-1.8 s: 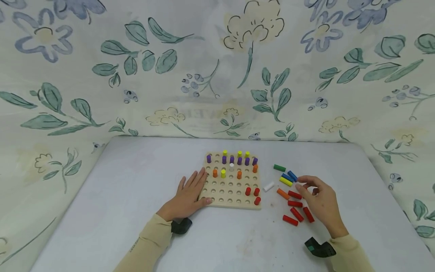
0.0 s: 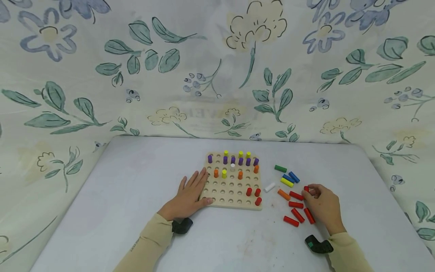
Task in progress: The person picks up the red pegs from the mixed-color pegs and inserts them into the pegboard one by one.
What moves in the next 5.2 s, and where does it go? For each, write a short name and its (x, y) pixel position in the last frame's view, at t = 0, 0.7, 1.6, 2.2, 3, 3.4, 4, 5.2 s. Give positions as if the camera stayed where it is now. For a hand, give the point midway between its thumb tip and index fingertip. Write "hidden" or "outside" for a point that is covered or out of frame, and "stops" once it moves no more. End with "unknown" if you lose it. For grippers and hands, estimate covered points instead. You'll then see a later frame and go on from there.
red peg: (307, 190) (309, 188) (308, 184) (305, 183) (297, 183) (290, 183) (280, 185) (263, 191)
right hand: (293, 190) (296, 189) (296, 183) (293, 181) (285, 182) (278, 183) (267, 186) (250, 192)

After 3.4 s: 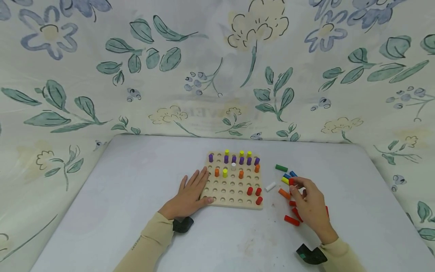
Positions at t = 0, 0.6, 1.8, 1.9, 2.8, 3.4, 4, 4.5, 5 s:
red peg: (292, 183) (281, 185) (264, 191) (263, 192) (254, 194) (252, 196) stops
right hand: (279, 183) (268, 185) (251, 191) (249, 191) (241, 194) (239, 195) stops

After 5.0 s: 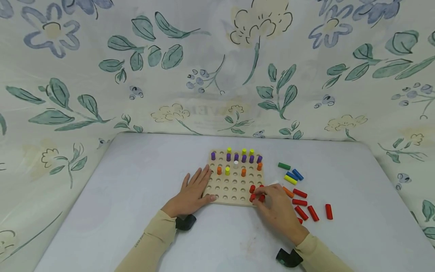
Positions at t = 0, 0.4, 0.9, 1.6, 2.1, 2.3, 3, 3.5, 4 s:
right hand: (242, 197) (245, 195) (257, 192) (272, 191) (279, 188) (282, 187) (286, 185) (286, 188) (283, 191)

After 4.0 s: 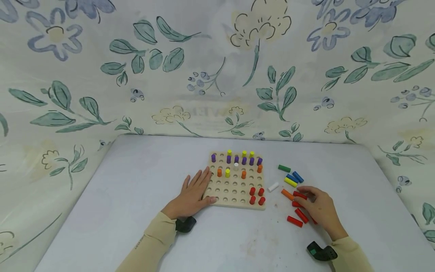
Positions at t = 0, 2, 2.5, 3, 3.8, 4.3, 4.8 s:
red peg: (300, 195) (301, 188) (297, 186) (290, 189) (280, 188) (273, 188) (268, 185)
right hand: (283, 193) (284, 188) (282, 187) (277, 187) (267, 188) (261, 186) (256, 184)

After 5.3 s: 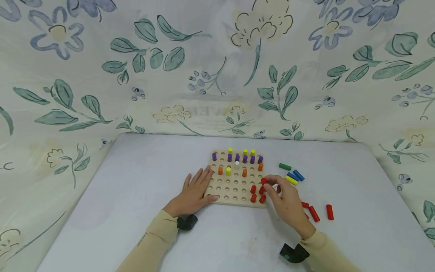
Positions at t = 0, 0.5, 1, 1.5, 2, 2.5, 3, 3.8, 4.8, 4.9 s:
red peg: (264, 182) (259, 181) (256, 181) (251, 182) (247, 184) (245, 186) stops
right hand: (251, 181) (247, 179) (243, 178) (239, 180) (235, 182) (233, 184) (233, 186) (232, 187) (238, 181) (239, 181)

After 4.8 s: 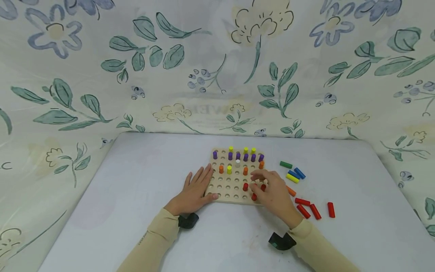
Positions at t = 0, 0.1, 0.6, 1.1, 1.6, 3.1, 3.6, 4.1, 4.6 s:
right hand: (239, 180) (240, 179) (248, 180) (259, 182) (271, 185) (285, 194) (286, 196) stops

